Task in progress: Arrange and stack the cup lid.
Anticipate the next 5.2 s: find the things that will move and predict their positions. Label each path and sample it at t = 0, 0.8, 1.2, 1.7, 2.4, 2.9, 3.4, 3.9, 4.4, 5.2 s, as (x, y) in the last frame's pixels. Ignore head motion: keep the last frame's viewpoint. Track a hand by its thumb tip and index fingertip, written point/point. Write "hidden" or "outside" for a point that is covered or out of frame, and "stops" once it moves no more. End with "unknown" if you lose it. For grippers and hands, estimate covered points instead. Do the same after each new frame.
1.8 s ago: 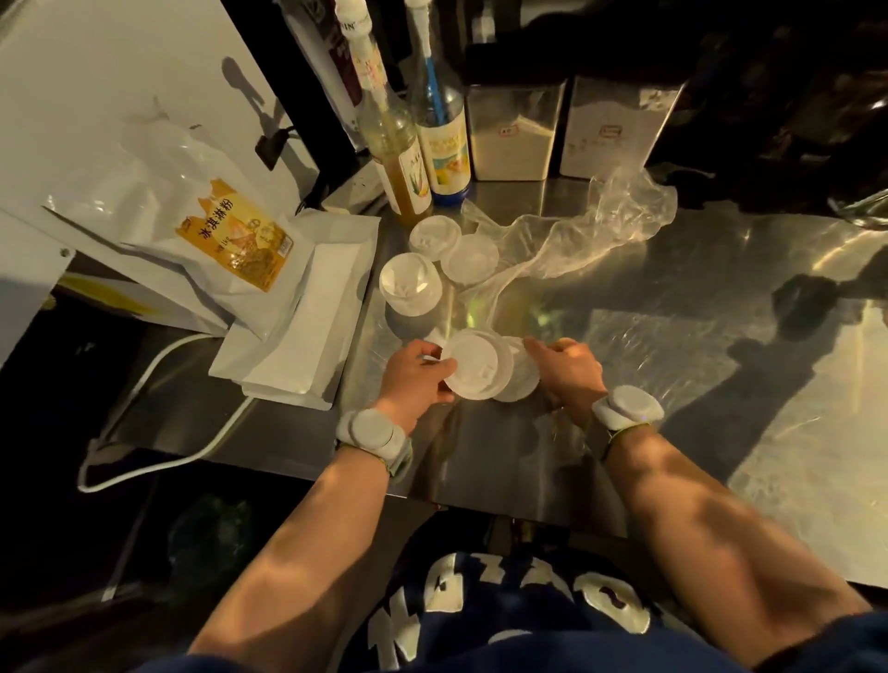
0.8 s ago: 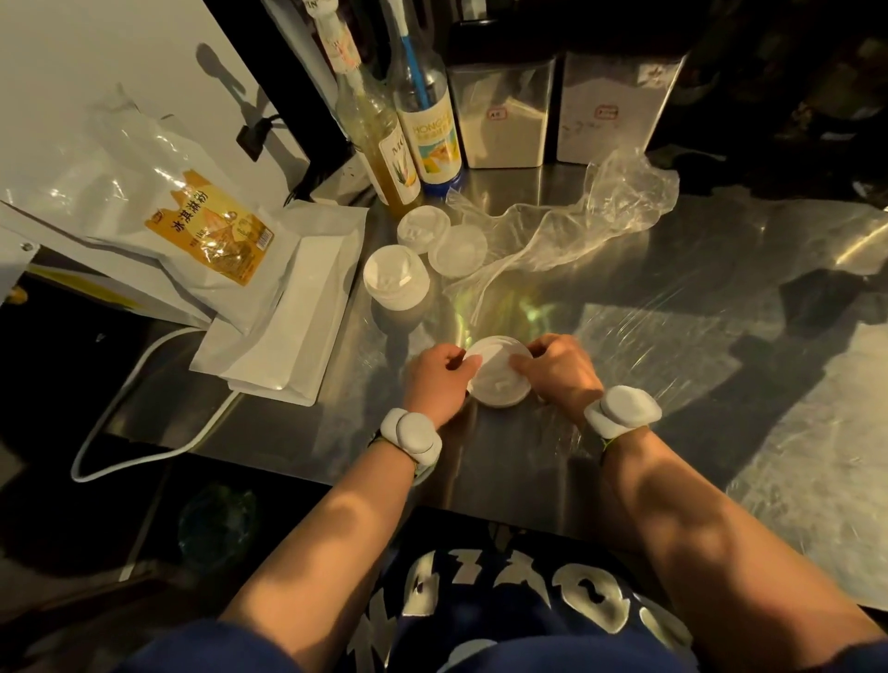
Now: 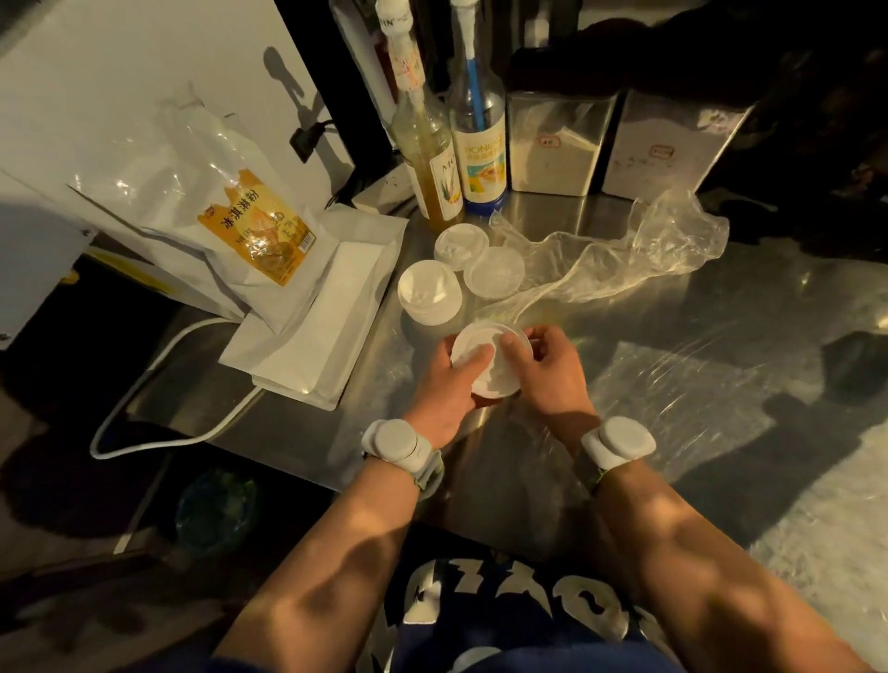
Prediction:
short stack of white cup lids: (491, 358) (435, 313) (384, 293) (375, 282) (359, 283) (371, 280) (375, 282) (384, 287) hidden hidden
tall stack of white cup lids: (430, 291) (430, 291) (430, 291) (430, 291) (421, 287) (422, 264) (420, 255) (457, 236) (410, 274) (414, 268)
left hand: (490, 348)/(480, 336) (432, 307)/(430, 300) (382, 282)/(372, 266) (369, 272)/(353, 265) (347, 276)/(343, 263) (386, 272)/(364, 248) (389, 269)/(375, 254) (371, 266)/(368, 252) (375, 248)/(384, 252) (366, 253)/(389, 258)
right hand: (503, 332)/(517, 337) (454, 277)/(465, 319) (435, 297)/(447, 251) (418, 328)/(410, 264) (402, 321)/(418, 257) (401, 294)/(427, 225) (407, 295)/(427, 214) (466, 228)/(471, 230) (421, 265)/(417, 281) (429, 262)/(432, 264)

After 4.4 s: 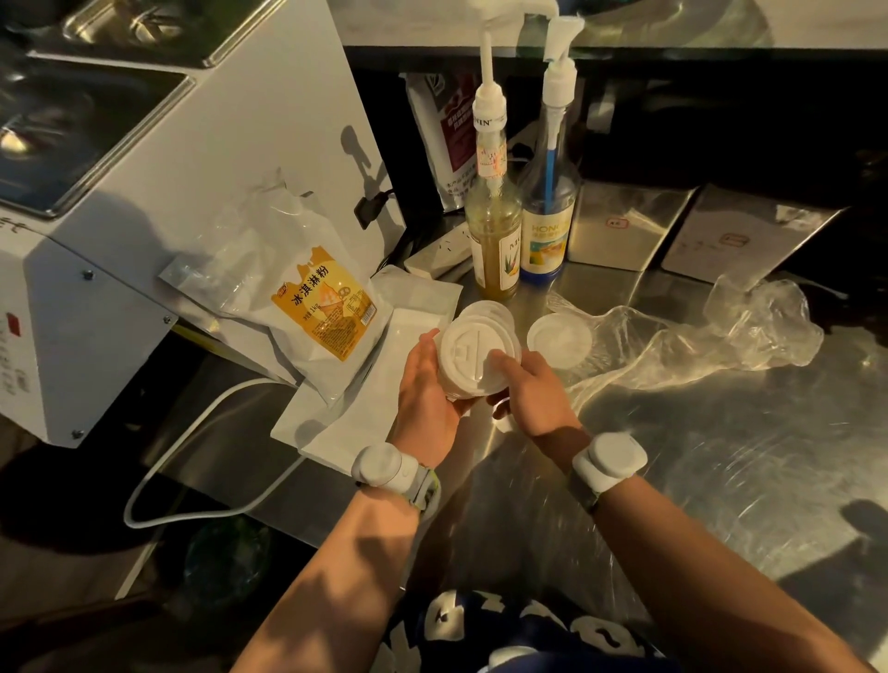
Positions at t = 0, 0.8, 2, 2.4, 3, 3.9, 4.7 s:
tall stack of white cup lids: (476, 355) (478, 348) (499, 332) (480, 346) (478, 363) (453, 353) (420, 340)
left hand: (444, 332)/(445, 327) (433, 334)/(448, 332) (435, 341)/(425, 326) (453, 367)/(453, 329) (475, 348)/(452, 320) (465, 360)/(451, 323) (423, 342)/(417, 323)
right hand: (492, 352)/(485, 366) (499, 347)/(499, 347) (499, 356)/(497, 343) (495, 354)/(500, 340) (494, 345)/(492, 329) (485, 340)/(480, 321) (496, 326)/(517, 318)

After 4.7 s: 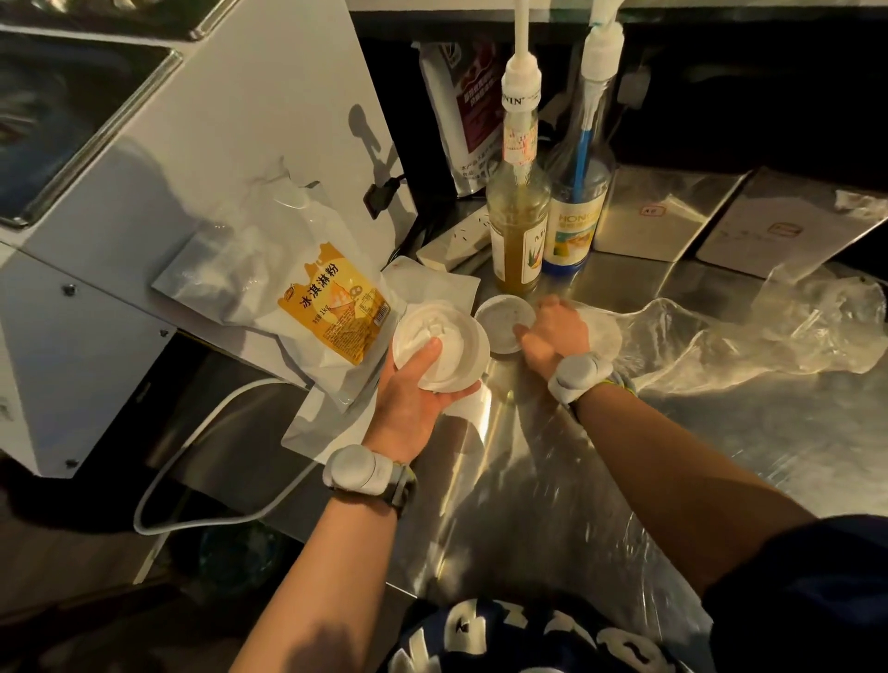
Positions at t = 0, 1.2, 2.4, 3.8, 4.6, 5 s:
tall stack of white cup lids: (441, 348) (476, 380) (492, 367) (495, 384) (539, 443) (520, 422)
white cup lid: (504, 323) (497, 343) hidden hidden hidden hidden
white cup lid: (599, 334) hidden (588, 350) (583, 353) (543, 444) hidden
left hand: (442, 346)/(433, 323) (432, 336)/(479, 344) (492, 361)/(490, 341) (495, 380)/(491, 354) (495, 385)/(532, 396) (521, 422)/(524, 382)
right hand: (517, 324)/(539, 314) (524, 311)/(514, 304) (591, 299)/(582, 314) (610, 342)/(613, 346) (541, 405)/(525, 387) (522, 382)/(523, 353)

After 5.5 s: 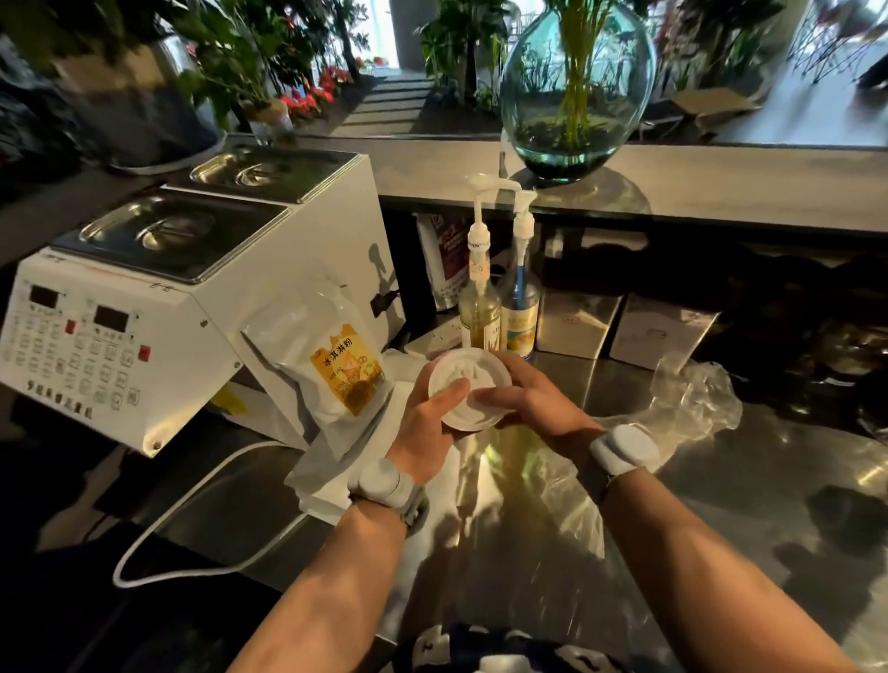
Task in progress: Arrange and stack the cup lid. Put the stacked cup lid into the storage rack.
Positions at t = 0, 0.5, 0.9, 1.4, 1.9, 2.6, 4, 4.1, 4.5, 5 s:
tall stack of white cup lids: (469, 389) (489, 394) (483, 410) (469, 426) (293, 455) outside outside outside outside hidden
left hand: (467, 406)/(468, 377) (486, 402)/(458, 373) (459, 428)/(438, 386) (478, 435)/(427, 386) (311, 480)/(244, 410) outside outside outside outside unknown
right hand: (475, 397)/(478, 358) (495, 417)/(505, 341) (513, 406)/(513, 364) (498, 406)/(495, 387) (289, 416)/(288, 392) outside outside outside outside unknown

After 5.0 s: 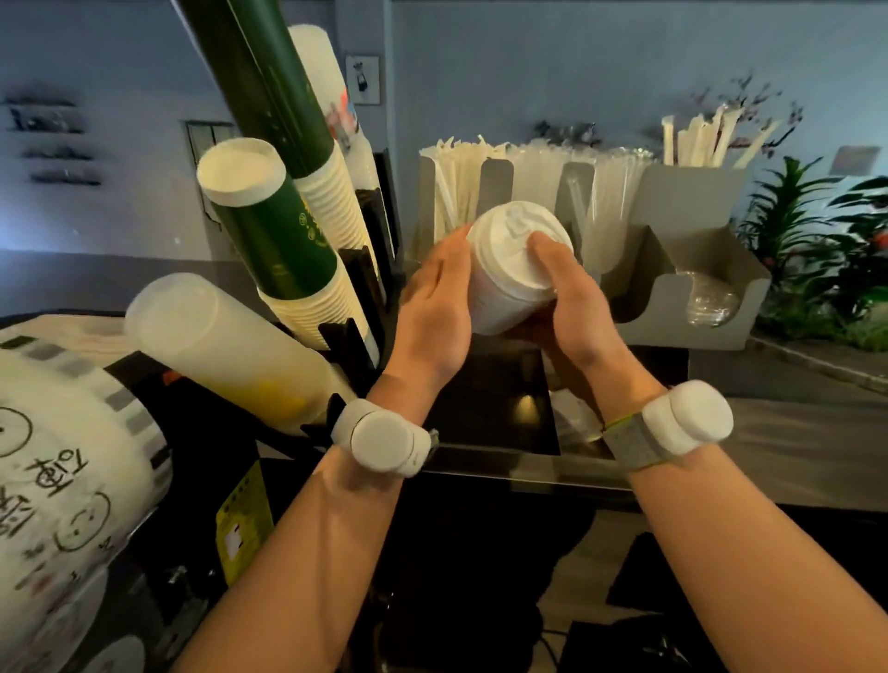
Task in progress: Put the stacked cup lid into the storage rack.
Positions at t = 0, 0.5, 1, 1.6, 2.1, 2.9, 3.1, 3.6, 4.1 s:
tall stack of white cup lids: (511, 266) (491, 196) (477, 201) (470, 218) (452, 238) (454, 253) stops
left hand: (457, 237)/(478, 224) (471, 151)/(460, 143) (457, 162)/(455, 154) (441, 179)/(441, 195) (416, 195)/(421, 220) (447, 210)/(447, 221) (448, 209)/(446, 219) (447, 206)/(434, 200) (452, 207)/(431, 190)
right hand: (531, 234)/(506, 244) (511, 153)/(503, 180) (488, 169)/(488, 198) (489, 187)/(473, 220) (473, 197)/(467, 249) (457, 219)/(453, 218) (463, 221)/(454, 222) (468, 222)/(472, 199) (514, 230)/(523, 200)

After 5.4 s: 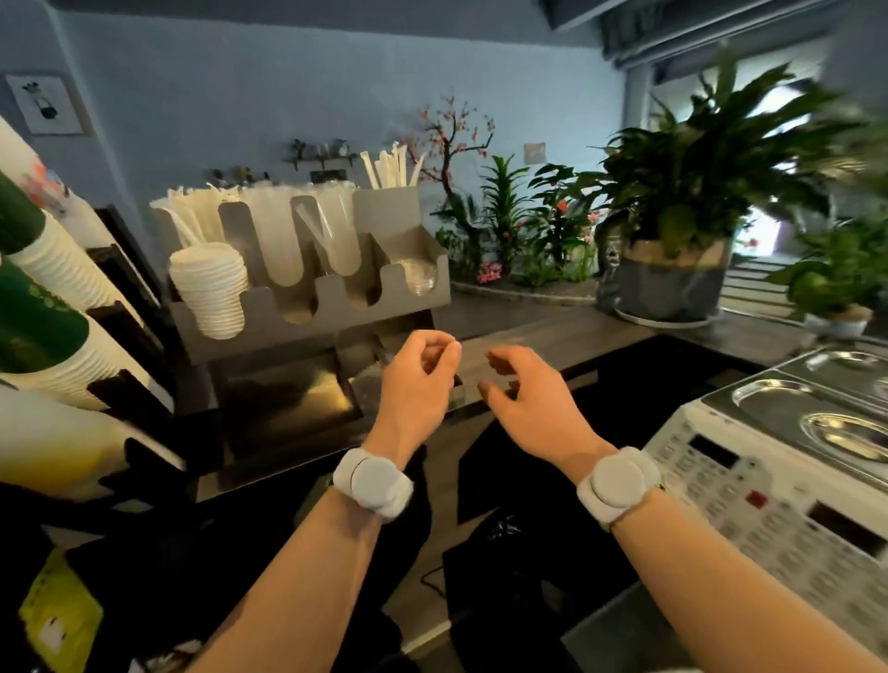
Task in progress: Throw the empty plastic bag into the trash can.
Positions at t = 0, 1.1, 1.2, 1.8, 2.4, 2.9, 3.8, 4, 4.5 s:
left hand: (454, 343)/(457, 341) outside outside outside outside outside outside outside outside
right hand: (480, 381)/(487, 350) outside outside outside unknown

